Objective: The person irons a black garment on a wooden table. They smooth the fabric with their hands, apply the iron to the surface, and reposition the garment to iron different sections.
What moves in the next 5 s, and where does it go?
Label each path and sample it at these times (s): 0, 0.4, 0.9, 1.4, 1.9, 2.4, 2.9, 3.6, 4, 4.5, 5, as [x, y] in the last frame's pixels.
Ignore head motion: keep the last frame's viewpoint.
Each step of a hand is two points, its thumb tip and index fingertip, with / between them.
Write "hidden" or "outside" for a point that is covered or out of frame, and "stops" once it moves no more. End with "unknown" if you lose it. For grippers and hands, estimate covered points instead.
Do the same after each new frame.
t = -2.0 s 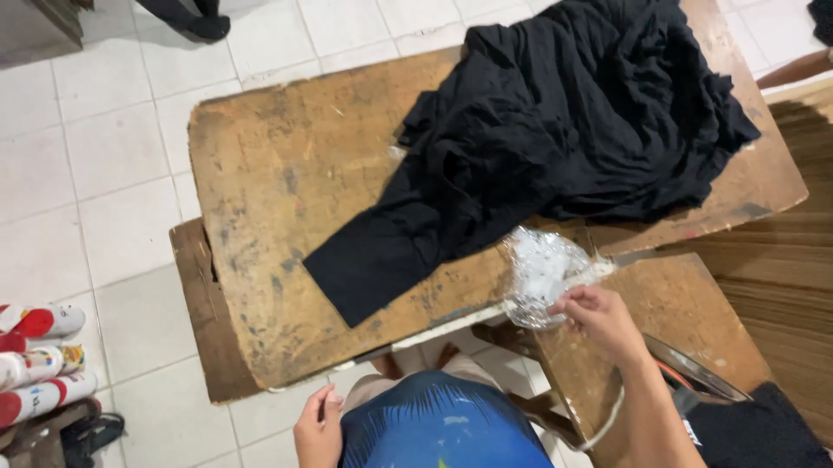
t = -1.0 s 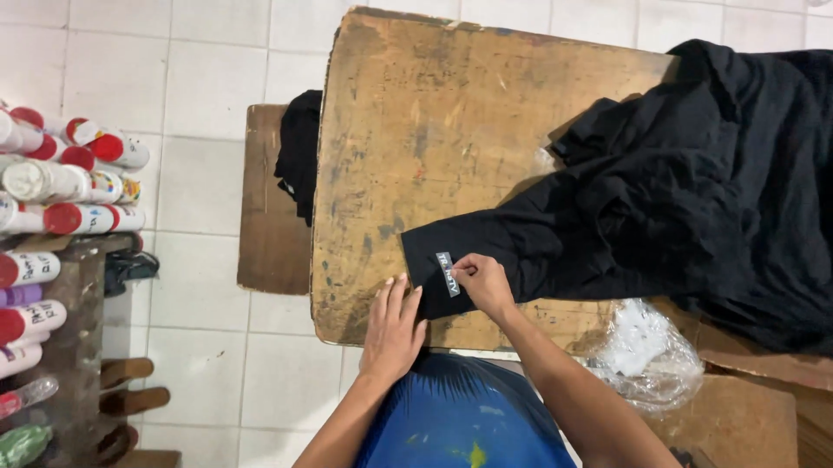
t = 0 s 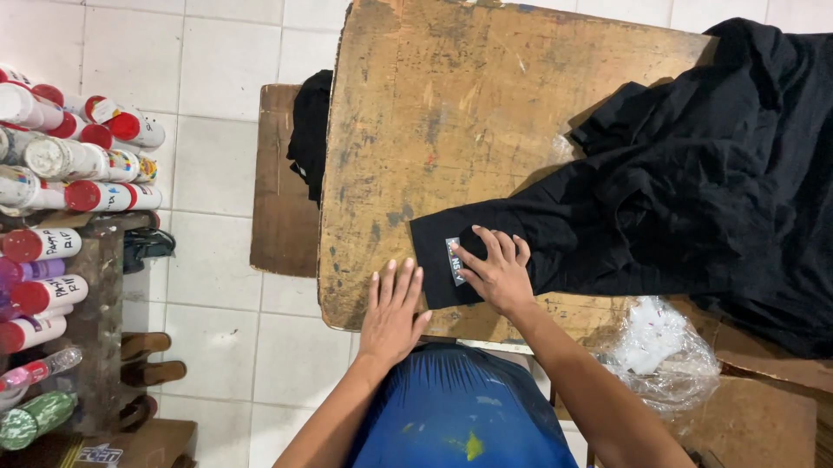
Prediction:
left hand: [430, 312]/[421, 270] [437, 312]/[414, 266] [462, 300]/[439, 249] [470, 300]/[442, 250] [469, 299]/[440, 249] [469, 299]/[441, 249] [461, 298]/[430, 249] [396, 314]/[382, 282] [415, 308]/[407, 277] [422, 303]/[418, 273] [423, 296]/[421, 268]

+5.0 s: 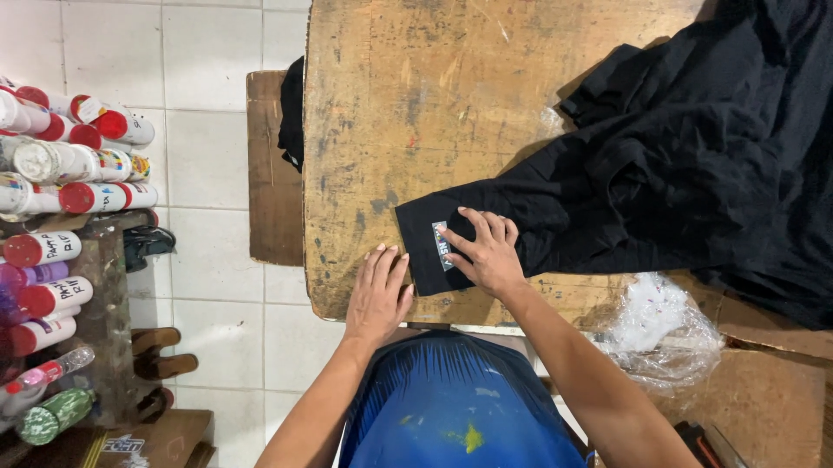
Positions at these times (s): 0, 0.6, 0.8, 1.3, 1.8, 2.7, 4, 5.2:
clothes iron: [707, 447] [707, 447] [707, 447] [707, 447] outside [722, 464] [475, 305] [448, 280]
left hand: [411, 284]/[407, 255] [426, 278]/[437, 247] [425, 277]/[442, 248] [426, 279]/[443, 250] [428, 283]/[444, 254] [427, 285]/[445, 254] [420, 273]/[440, 241] [393, 269]/[398, 233]
right hand: [445, 255]/[442, 232] [444, 256]/[443, 232] [445, 256]/[442, 230] [532, 359]/[538, 335] outside [747, 467]/outside [468, 303]/[492, 313] [455, 278]/[480, 290]

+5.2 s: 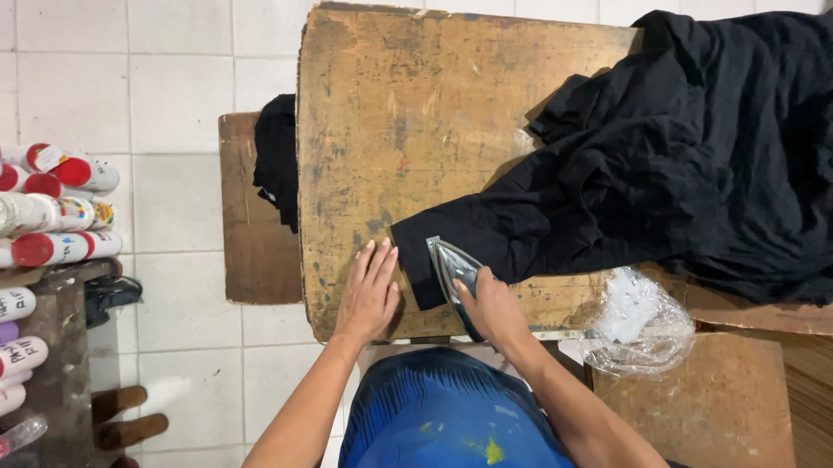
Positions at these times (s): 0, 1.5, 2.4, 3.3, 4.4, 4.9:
clothes iron: [459, 279] [457, 277] [472, 306] [456, 282] [462, 297] [588, 453]
left hand: [395, 284]/[397, 249] [399, 290]/[395, 254] [400, 295]/[392, 258] [399, 300]/[393, 261] [397, 323]/[387, 285] [420, 390]/[409, 358]
right hand: [456, 286]/[479, 296] [446, 285]/[473, 290] [464, 312]/[489, 320] [454, 282]/[476, 289] [451, 286]/[476, 288] [598, 414]/[588, 425]

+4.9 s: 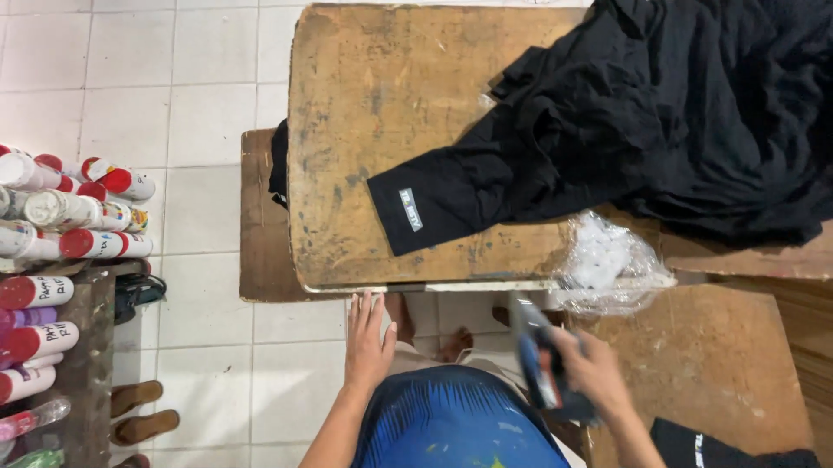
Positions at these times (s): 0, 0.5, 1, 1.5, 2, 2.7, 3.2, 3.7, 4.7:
black T-shirt: [573, 146] [573, 146] [573, 146] [573, 146] [560, 153] [543, 144] [453, 71] [135, 12] [275, 142]
small printed label: [410, 209] [410, 209] [410, 209] [410, 209] [410, 209] [399, 179] [185, 120] outside hidden
clothes iron: [544, 361] [731, 380] [677, 399] [655, 371] stops
left hand: [391, 323]/[381, 294] [375, 269]/[370, 250] [369, 215]/[368, 204] [382, 206]/[380, 211] [391, 222]/[387, 227] [384, 199]/[374, 174] [86, 117]/[102, 110] outside [164, 221]/[158, 217]
right hand: [558, 332]/[551, 348] [757, 397]/[740, 393] [689, 426]/[680, 427] [538, 316]/[536, 320] [523, 164]/[537, 150] [574, 103]/[593, 70] unknown

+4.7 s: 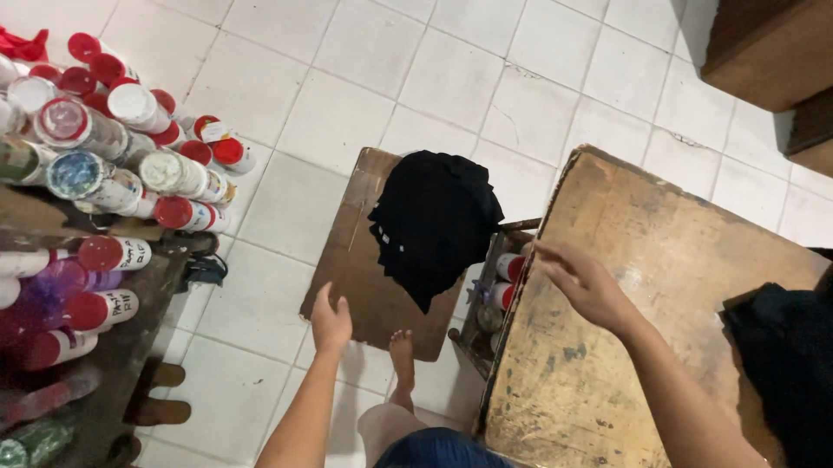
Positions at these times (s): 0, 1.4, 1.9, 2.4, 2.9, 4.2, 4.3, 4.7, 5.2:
black T-shirt: [787, 371] [787, 371] [787, 371] [808, 374] outside [718, 347] [712, 350] [697, 335] [688, 331]
left hand: [342, 299]/[329, 286] [621, 423]/[606, 377] [567, 399]/[550, 356] [585, 407]/[555, 363] [608, 426]/[587, 372] [682, 344]/[679, 326] [640, 333]/[633, 314] outside/[824, 444] outside/[800, 466]
right hand: [544, 268]/[533, 245] outside outside outside outside outside outside outside outside

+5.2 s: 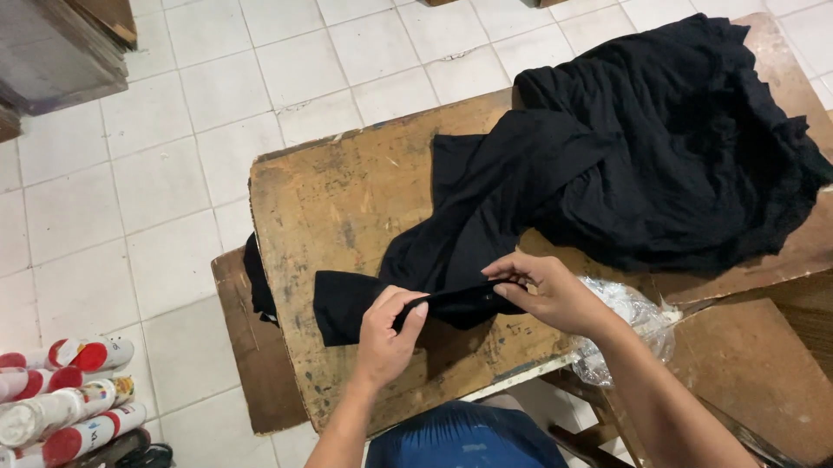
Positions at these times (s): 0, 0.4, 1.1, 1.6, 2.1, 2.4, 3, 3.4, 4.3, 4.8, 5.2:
black T-shirt: [482, 214] [465, 235] [471, 233] [486, 218] [453, 26] [466, 217] [471, 218] [465, 210] [461, 207] [456, 208] [457, 214]
left hand: [426, 304]/[432, 298] [464, 370]/[459, 340] [314, 358]/[312, 367] [248, 276]/[254, 277] [65, 148]/outside [296, 340]/[303, 346] [370, 349]/[370, 351] [378, 338]/[365, 322] [345, 310]/[339, 301] [347, 318]/[329, 293] [358, 380]/[359, 387]
right hand: [499, 288]/[484, 275] [479, 335]/[476, 358] [499, 341]/[498, 356] [522, 216]/[545, 230] [740, 82]/[743, 55] [574, 276]/[590, 291] [522, 311]/[541, 281] [426, 293]/[416, 285] [403, 272]/[398, 265] [411, 315]/[395, 286] [471, 361]/[461, 350]

